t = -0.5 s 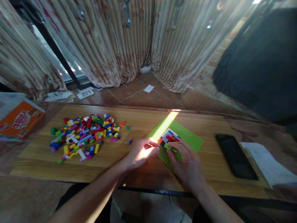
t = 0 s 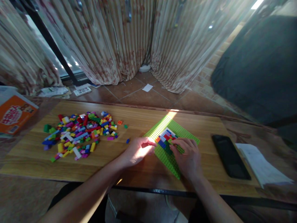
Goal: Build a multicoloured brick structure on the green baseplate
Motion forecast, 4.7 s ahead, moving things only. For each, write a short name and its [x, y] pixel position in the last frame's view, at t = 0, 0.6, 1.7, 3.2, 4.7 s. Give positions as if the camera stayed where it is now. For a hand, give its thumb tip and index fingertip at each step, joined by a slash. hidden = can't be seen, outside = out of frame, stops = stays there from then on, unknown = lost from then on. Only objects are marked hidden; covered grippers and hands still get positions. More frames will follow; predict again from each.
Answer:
green baseplate: [171, 143] [171, 143] [167, 143] [161, 144] [162, 144]
small blue brick: [128, 141] [128, 141] [164, 133] hidden hidden
left hand: [156, 149]/[156, 148] [156, 151]/[157, 150] [141, 138]/[144, 137] [154, 149]/[159, 143] [157, 148]/[160, 145]
right hand: [171, 144]/[171, 144] [178, 139]/[178, 136] [164, 141]/[164, 134] [165, 142]/[163, 135] [164, 142]/[162, 135]

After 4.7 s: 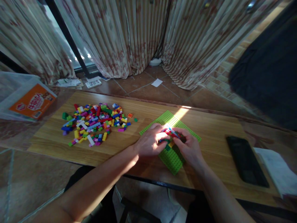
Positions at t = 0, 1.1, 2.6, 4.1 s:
left hand: [167, 143]/[170, 140] [167, 142]/[170, 140] [170, 152]/[174, 134] [168, 152]/[175, 133]
right hand: [174, 137]/[172, 130] [172, 139]/[172, 130] [174, 139]/[172, 129] [166, 141]/[166, 127]

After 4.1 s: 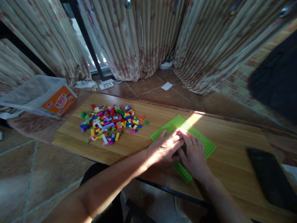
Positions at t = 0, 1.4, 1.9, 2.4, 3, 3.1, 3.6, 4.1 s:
dark green brick: hidden hidden hidden hidden hidden hidden [131, 107] [170, 132]
left hand: [180, 158]/[188, 138] [175, 138]/[179, 135] [174, 138]/[179, 137] [175, 141]/[177, 140] [120, 112]/[126, 108] [118, 114]/[124, 111] [130, 110]/[133, 108] [171, 135]/[172, 133]
right hand: [178, 146]/[179, 132] [189, 139]/[185, 137] [189, 139]/[185, 136] [188, 140]/[186, 137] [189, 141]/[185, 138] [189, 141]/[185, 137] [188, 139]/[184, 136] [188, 138]/[185, 135]

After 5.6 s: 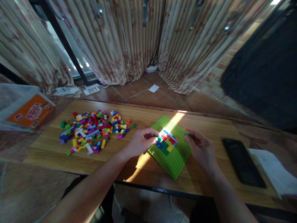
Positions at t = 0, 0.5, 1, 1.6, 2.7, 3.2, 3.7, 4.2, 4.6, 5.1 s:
small green brick: [186, 134] [182, 141] [175, 142] [176, 141] [177, 141] [175, 140] [175, 140] [175, 140] [175, 140] [171, 136]
right hand: [185, 136]/[184, 132] [183, 144]/[180, 142] [176, 145]/[174, 144] [176, 144]/[176, 142] [176, 143]/[176, 141] [174, 141]/[176, 140] [174, 142]/[176, 140] [173, 142]/[175, 140] [174, 142]/[174, 141] [171, 138]/[174, 139]

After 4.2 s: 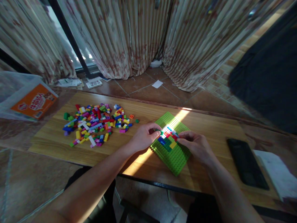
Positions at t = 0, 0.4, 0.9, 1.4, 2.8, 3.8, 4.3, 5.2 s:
green baseplate: [172, 141] [172, 141] [172, 141] [172, 141] [172, 141] [168, 133] stops
dark green brick: [162, 133] [161, 132] [162, 132] [161, 132] [170, 141] [176, 137] [172, 139] [173, 141]
small green brick: [179, 137] [178, 137] [174, 133] [174, 132] hidden hidden hidden hidden
left hand: [159, 133]/[161, 132] [159, 133]/[161, 131] [159, 132]/[161, 131] [159, 132]/[161, 131] [166, 141]/[168, 142] [165, 143]/[163, 127] [165, 145]/[164, 129] [168, 149]/[172, 139]
right hand: [177, 139]/[178, 137] [177, 139]/[177, 138] [174, 135]/[176, 136] [174, 134]/[176, 137] [169, 144]/[168, 139] [178, 141]/[177, 137] [175, 142]/[172, 139] [180, 137]/[177, 137]

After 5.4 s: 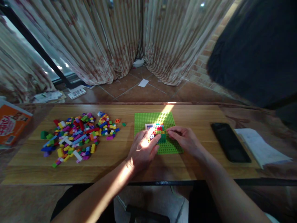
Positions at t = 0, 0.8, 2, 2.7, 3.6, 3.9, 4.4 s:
orange square brick: [117, 121] [117, 121] [117, 121] hidden [154, 147] [166, 132] [164, 132]
left hand: [157, 146]/[160, 136] [156, 145]/[160, 136] [151, 139]/[153, 129] [117, 125]/[121, 122] [155, 143]/[158, 137] [148, 134]/[151, 132] [147, 136]/[148, 127]
right hand: [167, 132]/[165, 133] [165, 136]/[162, 135] [165, 132]/[164, 133] [166, 133]/[166, 132] [156, 150]/[151, 146] [166, 136]/[166, 133] [166, 134]/[164, 132]

